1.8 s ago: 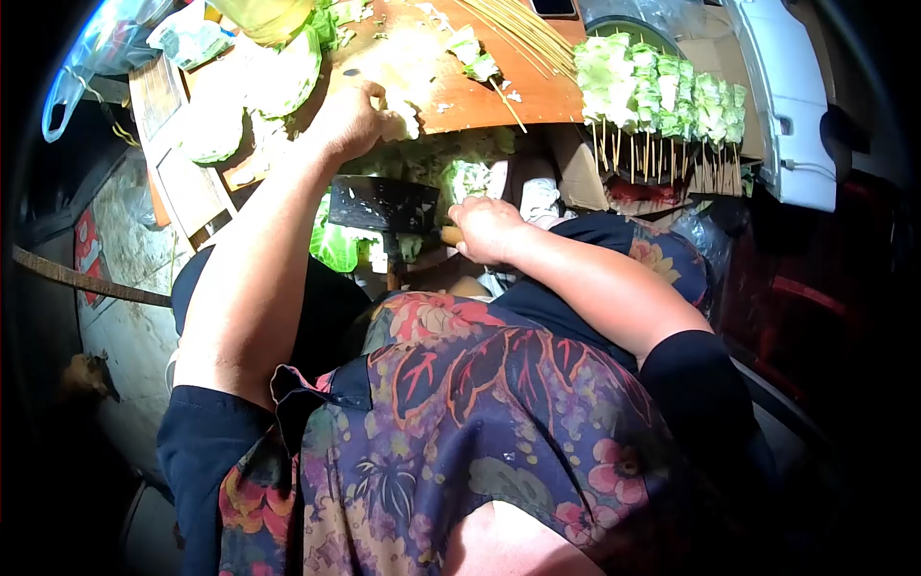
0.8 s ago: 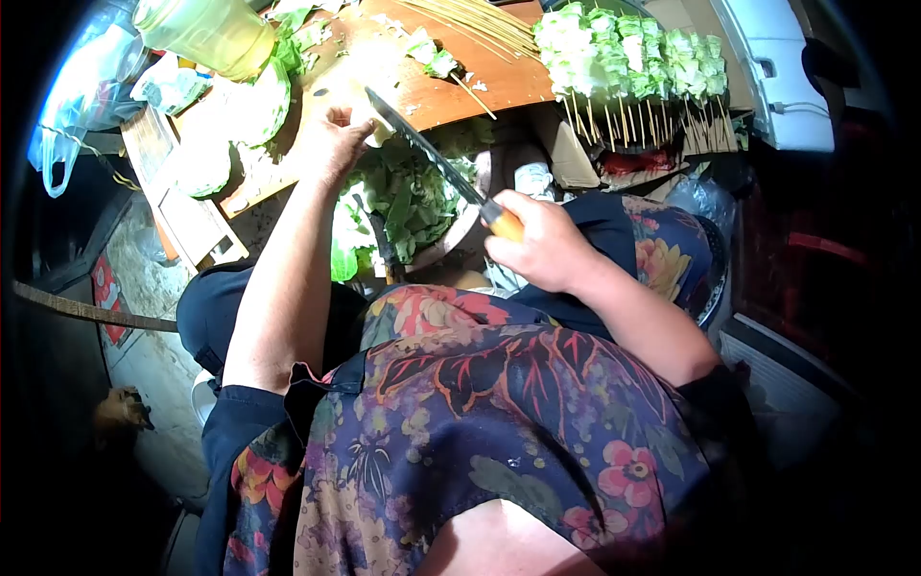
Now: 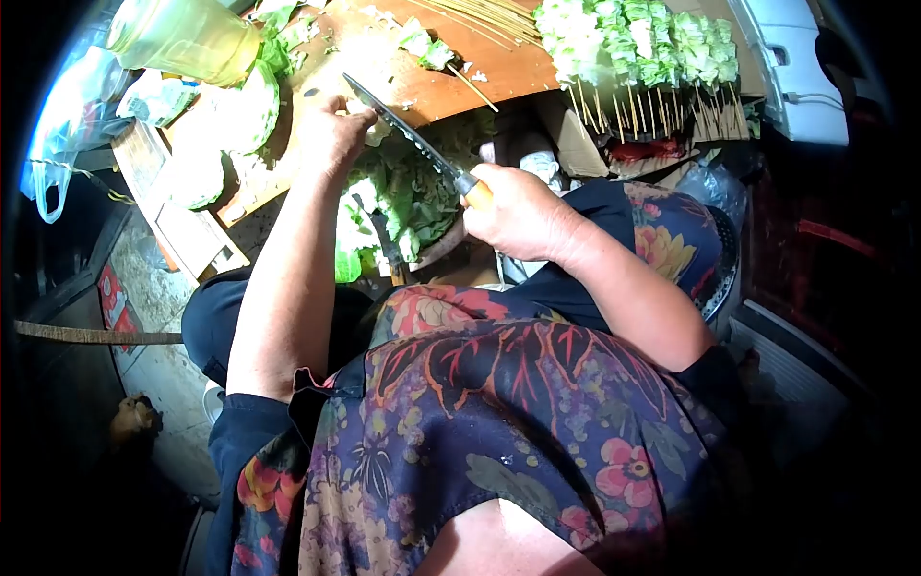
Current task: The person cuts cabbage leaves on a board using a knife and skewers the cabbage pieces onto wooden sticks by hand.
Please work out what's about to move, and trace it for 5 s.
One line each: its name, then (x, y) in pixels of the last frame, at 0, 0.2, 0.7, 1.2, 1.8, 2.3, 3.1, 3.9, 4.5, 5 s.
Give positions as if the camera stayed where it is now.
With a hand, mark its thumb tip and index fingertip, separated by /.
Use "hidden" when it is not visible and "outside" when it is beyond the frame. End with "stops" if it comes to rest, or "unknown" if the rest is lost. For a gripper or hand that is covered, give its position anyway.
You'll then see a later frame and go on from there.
cleaver with wooden handle: (417, 141) (410, 132) (395, 96) (390, 115) (391, 140) (380, 122) (391, 116) (378, 124) (370, 121) (360, 136)
small pale cabbage chunk: (371, 127) (373, 126) (350, 117) (356, 133) (361, 130) (366, 130) (342, 108) (340, 114) (336, 119) (303, 124)
left hand: (374, 114)/(356, 116) (376, 113)/(358, 114) (340, 107)/(336, 114) (350, 124)/(343, 140) (360, 123)/(357, 135) (358, 121)/(360, 127) (345, 109)/(335, 108) (332, 109)/(324, 117) (336, 111)/(325, 121) (294, 116)/(288, 120)
right hand: (469, 214)/(478, 201) (462, 201)/(468, 190) (435, 177)/(444, 166) (428, 197)/(440, 186) (440, 216)/(449, 203) (425, 187)/(431, 176) (446, 185)/(451, 173) (431, 193)/(443, 182) (441, 191)/(446, 186) (418, 193)/(428, 181)

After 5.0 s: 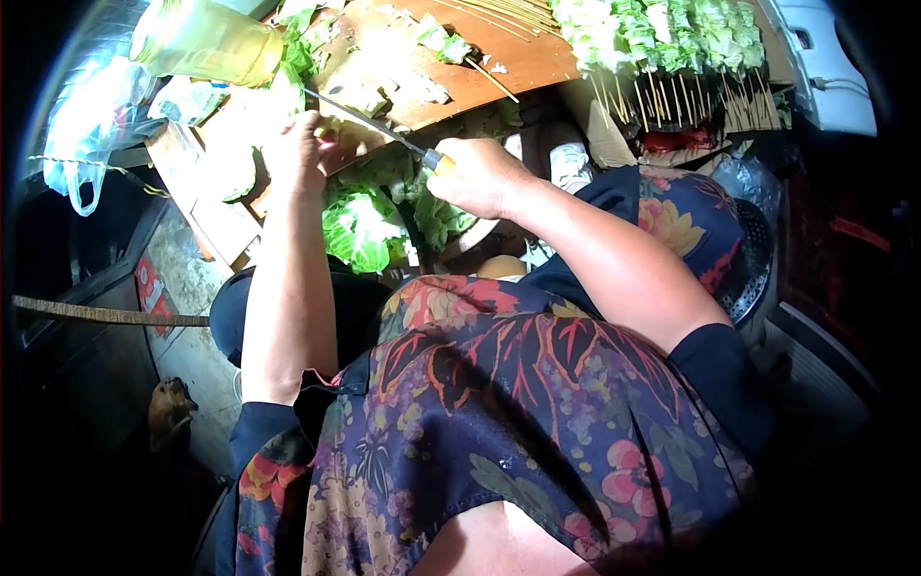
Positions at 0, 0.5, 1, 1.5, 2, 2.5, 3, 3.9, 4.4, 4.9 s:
cleaver with wooden handle: (377, 130) (420, 212) (381, 200) stops
wooden skewer with cabbage pieces: (456, 49) (456, 49) (441, 43) (343, 75) (330, 90) (339, 84) (340, 75) (339, 57) (323, 69) (317, 79)
small pale cabbage chunk: (327, 120) (291, 71) (306, 79) (276, 46) (266, 56) (283, 43) hidden hidden hidden hidden
left hand: (318, 112)/(312, 116) (271, 73)/(288, 67) (305, 80)/(303, 75) (266, 62)/(265, 60) (264, 61)/(262, 56) (285, 45)/(276, 42) (295, 55)/(305, 50) (295, 51)/(304, 44) (312, 49)/(315, 42) (277, 55)/(280, 58)
right hand: (437, 183)/(448, 171) (494, 222)/(490, 216) (473, 73)/(484, 63) (416, 112)/(423, 111) (396, 131)/(400, 130) (397, 125)/(401, 128) (399, 114)/(406, 118) (404, 95)/(414, 104) (387, 107)/(396, 109) (387, 128)/(393, 129)

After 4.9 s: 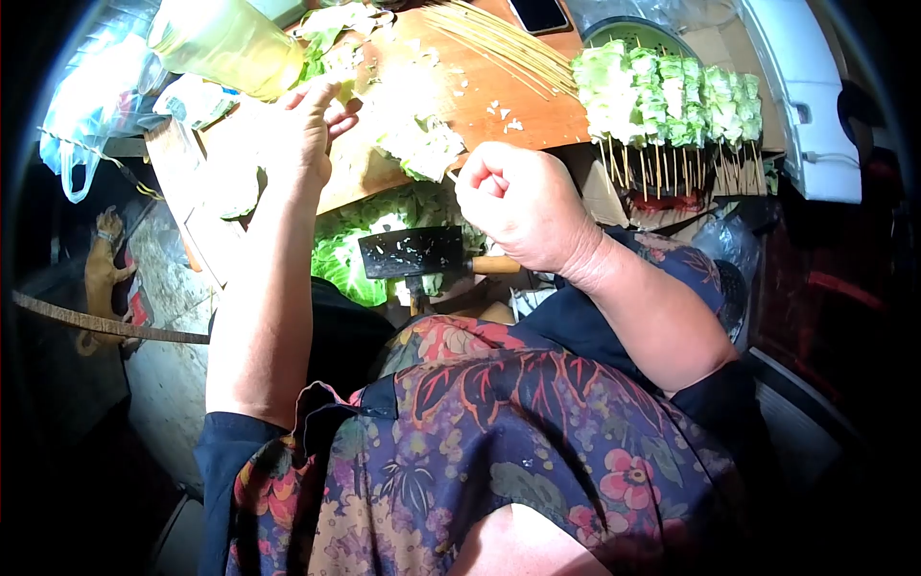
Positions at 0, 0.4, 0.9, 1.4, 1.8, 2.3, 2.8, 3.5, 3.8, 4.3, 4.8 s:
wooden skewer with cabbage pieces: (412, 140) (413, 136) (415, 135) (427, 136) (426, 144) (509, 71) (479, 59) (448, 83) (432, 91) (437, 97) (424, 110)
left hand: (333, 80)/(331, 81) (335, 77)/(336, 80) (360, 82)/(360, 77) (384, 97)/(394, 89) (366, 79)/(372, 80) (473, 137)/(464, 117) (451, 106)/(451, 110) (372, 128)/(369, 133) (382, 138)/(379, 143) (381, 139)/(375, 137) (386, 113)/(378, 111)
right hand: (465, 196)/(470, 197) (469, 188)/(474, 189) (461, 183)/(467, 189) (465, 181)/(473, 190) (467, 206)/(473, 207) (529, 128)/(531, 139) (507, 119)/(506, 130) (481, 137)/(480, 138) (472, 147)/(478, 157) (476, 155)/(480, 160) (469, 163)/(473, 167)

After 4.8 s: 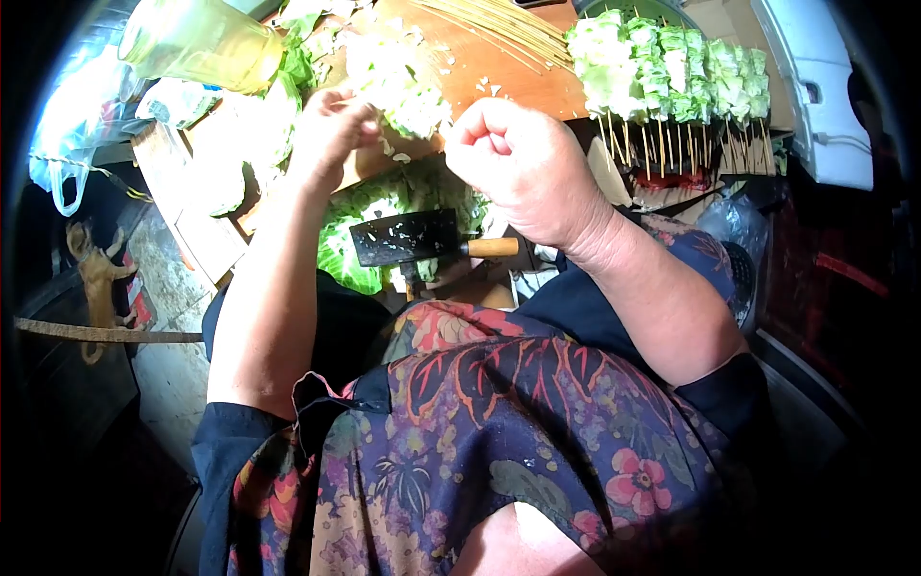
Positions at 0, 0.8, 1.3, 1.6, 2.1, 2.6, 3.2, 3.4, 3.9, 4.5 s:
wooden skewer with cabbage pieces: (403, 94) (385, 116) (394, 107) (373, 97) (322, 119) (313, 131) (324, 122) (329, 118) (449, 84) (721, 82)
left hand: (370, 99)/(362, 98) (308, 64)/(296, 51) (323, 69)/(327, 55) (290, 53)/(305, 41) (248, 74)/(304, 67) (249, 74)/(296, 73) (258, 67)/(312, 60) (239, 63)/(315, 49) (321, 87)/(328, 88) (410, 128)/(411, 119)
right hand: (456, 150)/(461, 154) (438, 173)/(443, 174) (446, 164)/(450, 173) (435, 161)/(443, 168) (389, 189)/(401, 191) (359, 193)/(359, 210) (367, 184)/(361, 207) (384, 200)/(385, 207) (512, 174)/(497, 176) (715, 127)/(711, 130)

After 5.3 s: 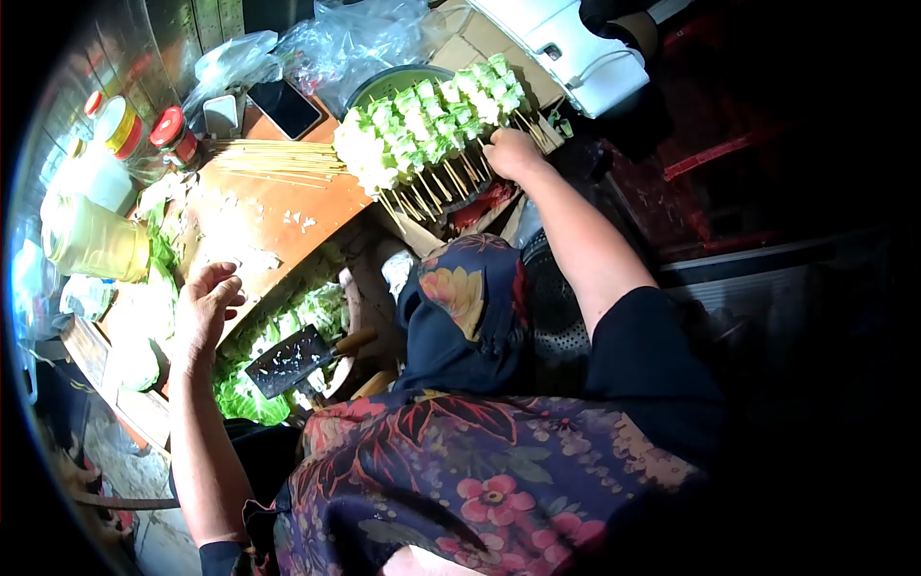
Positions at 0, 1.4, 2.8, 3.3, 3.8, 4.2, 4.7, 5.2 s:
cleaver with wooden handle: (299, 359) (287, 347) (232, 251) (229, 275) (226, 274) (233, 246) (219, 271) (226, 282)
large cabbage wedge: (158, 308) (160, 294) (210, 290) (208, 297) stops
left hand: (233, 279)/(234, 271) (144, 300)/(137, 311) (201, 295)/(179, 296) (197, 287)/(180, 293) (195, 296)/(182, 299) (194, 298)/(176, 295) stops
right hand: (490, 150)/(495, 147) (343, 349)/(334, 333) (264, 298)/(265, 279) (270, 301)/(275, 289) (262, 298)/(268, 290) (265, 273)/(273, 267) (260, 296)/(265, 284) (277, 300)/(283, 301)

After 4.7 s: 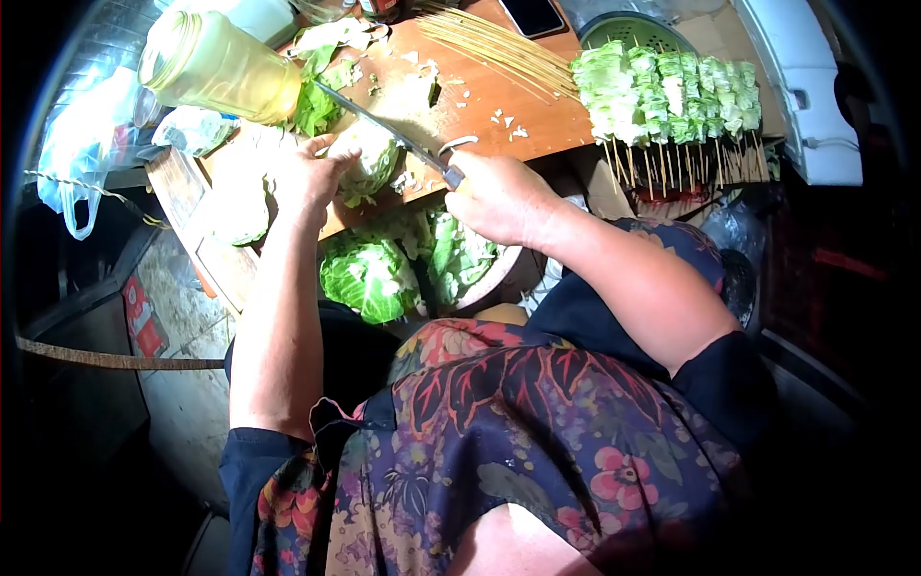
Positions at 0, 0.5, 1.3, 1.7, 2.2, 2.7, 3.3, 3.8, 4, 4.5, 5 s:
cleaver with wooden handle: (394, 137) (399, 151) (390, 114) (403, 136) (403, 147) (414, 118) (410, 109) (377, 172) (376, 181) (377, 176) (367, 168)
large cabbage wedge: (363, 163) (362, 163) (307, 168) (296, 172) (296, 172) (296, 172) (302, 167) (342, 168) (348, 167) (354, 168) (357, 171)
thick green cabbage slice: hidden hidden (378, 135) (387, 134) (386, 135) (374, 119) (384, 98) stops
left hand: (354, 154)/(328, 141) (357, 153)/(334, 142) (339, 144)/(337, 117) (379, 149)/(368, 139) (386, 149)/(378, 136) (380, 131)/(369, 117) (301, 136)/(282, 123) (337, 162)/(338, 163) (344, 161)/(340, 163) (354, 155)/(353, 161) (362, 156)/(352, 169)
right hand: (457, 192)/(464, 179) (474, 204)/(475, 205) (436, 178)/(445, 169) (457, 199)/(469, 188) (462, 198)/(467, 188) (457, 176)/(465, 163) (453, 174)/(469, 162) (437, 232)/(447, 213) (443, 238)/(451, 218) (445, 232)/(454, 214) (425, 212)/(431, 198)

